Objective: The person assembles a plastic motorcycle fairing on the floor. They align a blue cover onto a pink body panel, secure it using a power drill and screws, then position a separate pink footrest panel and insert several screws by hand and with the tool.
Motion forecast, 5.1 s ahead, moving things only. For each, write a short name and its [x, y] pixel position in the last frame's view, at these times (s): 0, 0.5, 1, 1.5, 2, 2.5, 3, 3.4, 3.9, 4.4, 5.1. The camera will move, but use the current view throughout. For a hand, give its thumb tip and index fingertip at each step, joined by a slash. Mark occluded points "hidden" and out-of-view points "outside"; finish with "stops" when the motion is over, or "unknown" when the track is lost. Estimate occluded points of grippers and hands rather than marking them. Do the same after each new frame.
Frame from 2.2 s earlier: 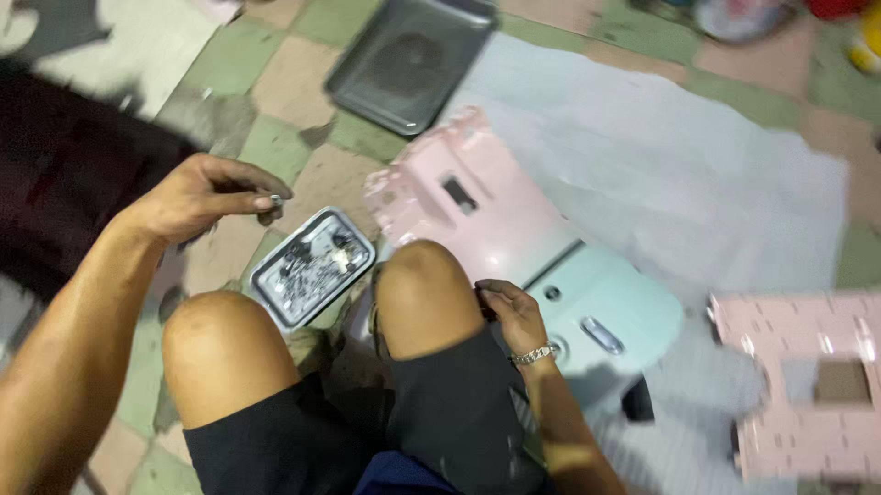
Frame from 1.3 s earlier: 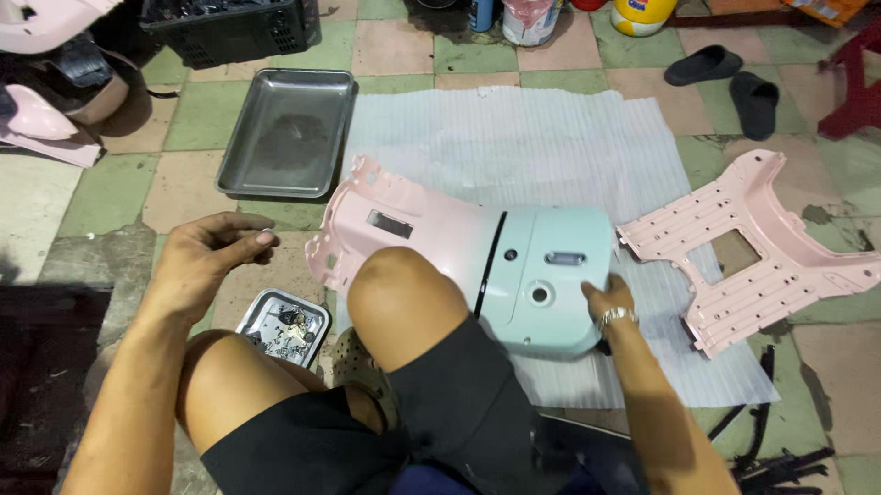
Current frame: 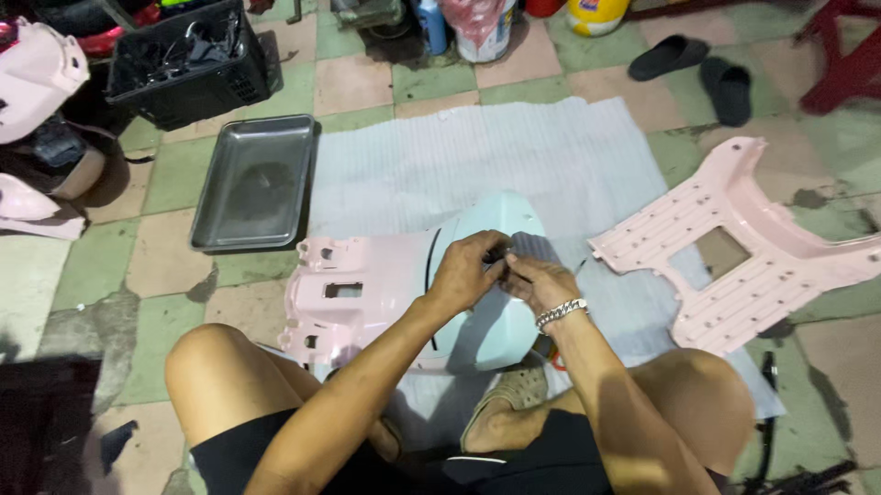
left hand: [501, 264]/[506, 241] [479, 261]/[470, 255] [467, 258]/[465, 251] [478, 257]/[470, 252] [485, 260]/[471, 257] [484, 257]/[470, 254] [473, 263]/[475, 256] [472, 268]/[478, 259] [472, 273]/[478, 262] stops
right hand: [512, 256]/[507, 259] [512, 265]/[510, 267] [506, 266]/[499, 269] [510, 267]/[505, 271] [515, 273]/[513, 274] [492, 262]/[498, 273] [507, 263]/[505, 267] [510, 272]/[505, 272] [503, 266]/[498, 273] [507, 270]/[500, 275] [498, 260]/[498, 273]

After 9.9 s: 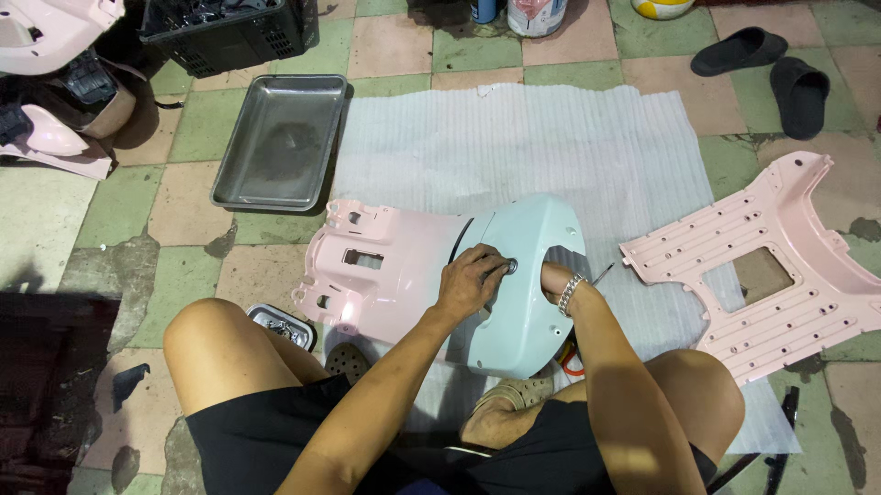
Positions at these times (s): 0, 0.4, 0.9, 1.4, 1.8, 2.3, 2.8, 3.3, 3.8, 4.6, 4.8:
pink and blue fairing panel: [443, 275] [445, 273] [442, 275] [441, 274] [444, 273] [441, 275] [448, 263] [440, 258] [421, 264] [411, 270] [416, 272]
red and black cordless drill: hidden hidden hidden hidden hidden hidden [581, 326] [597, 315] [608, 258] [526, 233] [495, 239]
right hand: [522, 261]/[520, 273] [522, 267]/[520, 274] [526, 270]/[516, 272] [522, 260]/[515, 270] [526, 262]/[518, 269] [521, 256]/[514, 262] [607, 332]/[619, 327] [598, 326]/[606, 322] [619, 308]/[660, 298] [541, 272]/[572, 257] [527, 251]/[544, 236]

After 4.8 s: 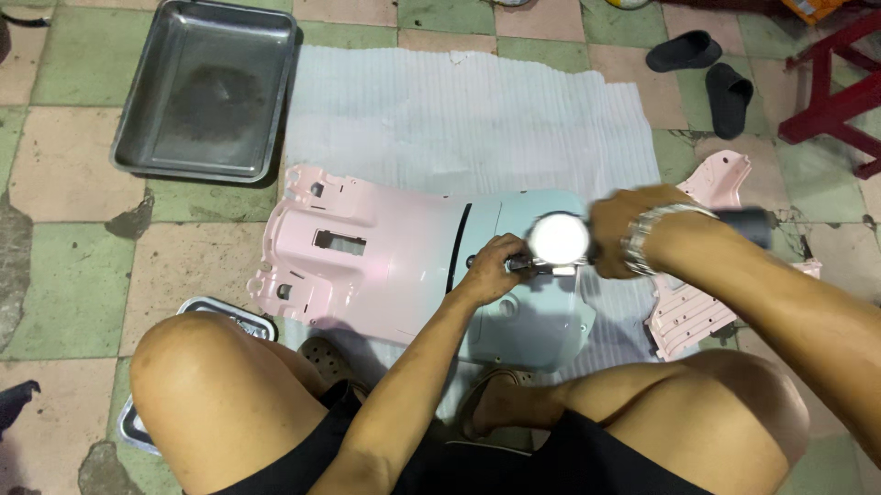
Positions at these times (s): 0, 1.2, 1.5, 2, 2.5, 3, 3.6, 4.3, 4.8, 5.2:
red and black cordless drill: [564, 243] [657, 259] [580, 323] [661, 354] [609, 409] [602, 430] [594, 435] [592, 421] [644, 301] [562, 334]
left hand: [532, 277]/[529, 259] [523, 274]/[526, 258] [515, 276]/[523, 255] [559, 273]/[557, 253] [639, 362]/[594, 350] [625, 392]/[588, 377] [620, 390]/[563, 382] [620, 377]/[565, 377] [513, 261]/[499, 270] [477, 295]/[476, 297]
right hand: [607, 259]/[616, 242] [636, 291]/[662, 286] [563, 334]/[569, 336] [658, 355]/[701, 326] [614, 397]/[644, 359] [600, 405]/[616, 372] [580, 400]/[594, 368] [571, 393]/[583, 368] [630, 312]/[653, 309] [557, 332]/[568, 339]

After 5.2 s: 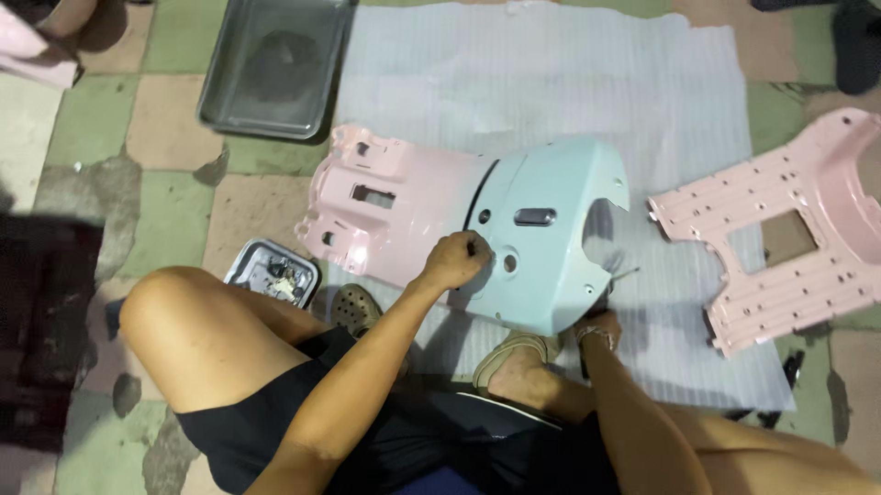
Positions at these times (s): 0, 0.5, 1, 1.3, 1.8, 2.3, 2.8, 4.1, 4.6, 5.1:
red and black cordless drill: [597, 309] hidden hidden hidden hidden hidden [603, 306] [579, 411] [581, 412] [624, 426]
small metal screw: hidden hidden hidden hidden hidden [233, 250] [497, 336] [462, 248] [472, 258] [557, 234]
left hand: [484, 249]/[486, 251] [117, 276]/[130, 275] [248, 327]/[249, 323] [251, 313]/[255, 307] [251, 311]/[252, 306] [237, 260]/[227, 245] [497, 347]/[500, 336] [447, 242]/[463, 247] [464, 247]/[472, 254] [537, 247]/[535, 245]
right hand: [591, 306]/[604, 315] [517, 205]/[524, 196] [225, 362]/[230, 340] [262, 338]/[272, 312] [277, 325]/[283, 306] [683, 294]/[695, 279] [566, 324]/[581, 327] [526, 420]/[536, 390] [523, 425]/[532, 403] [552, 419]/[571, 395]

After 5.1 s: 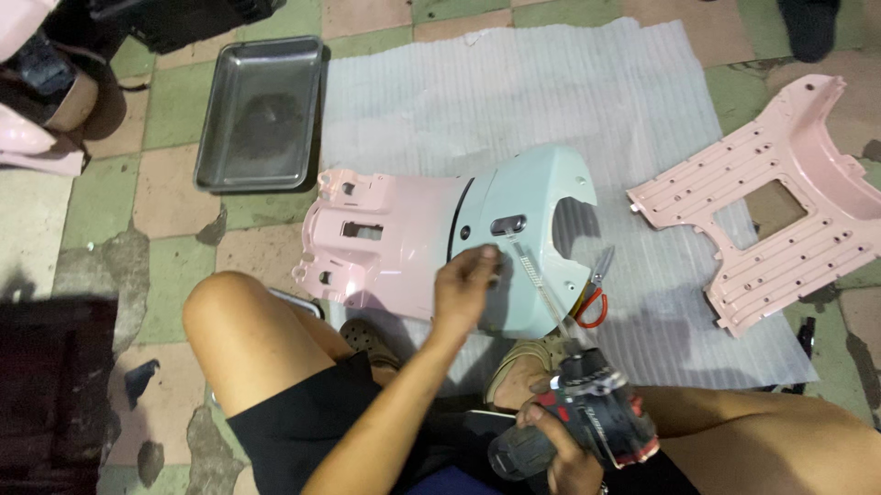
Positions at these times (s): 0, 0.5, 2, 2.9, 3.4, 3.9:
pink and blue fairing panel: [445, 242] [441, 243] [451, 216] [454, 212] [451, 213] [473, 207]
red and black cordless drill: [600, 410] [652, 429] [521, 333] [505, 323] [496, 323] [507, 323]
small metal screw: [509, 234] [624, 226] [419, 162] [418, 155] [411, 155] hidden
left hand: [491, 249]/[494, 248] [536, 238]/[520, 222] [385, 109]/[380, 121] [389, 106]/[378, 119] [389, 109]/[379, 121] [395, 109]/[389, 115]
right hand: [530, 413]/[546, 388] [580, 407]/[599, 398] [469, 347]/[486, 335] [474, 335]/[495, 318] [476, 337]/[495, 293] [517, 348]/[520, 282]

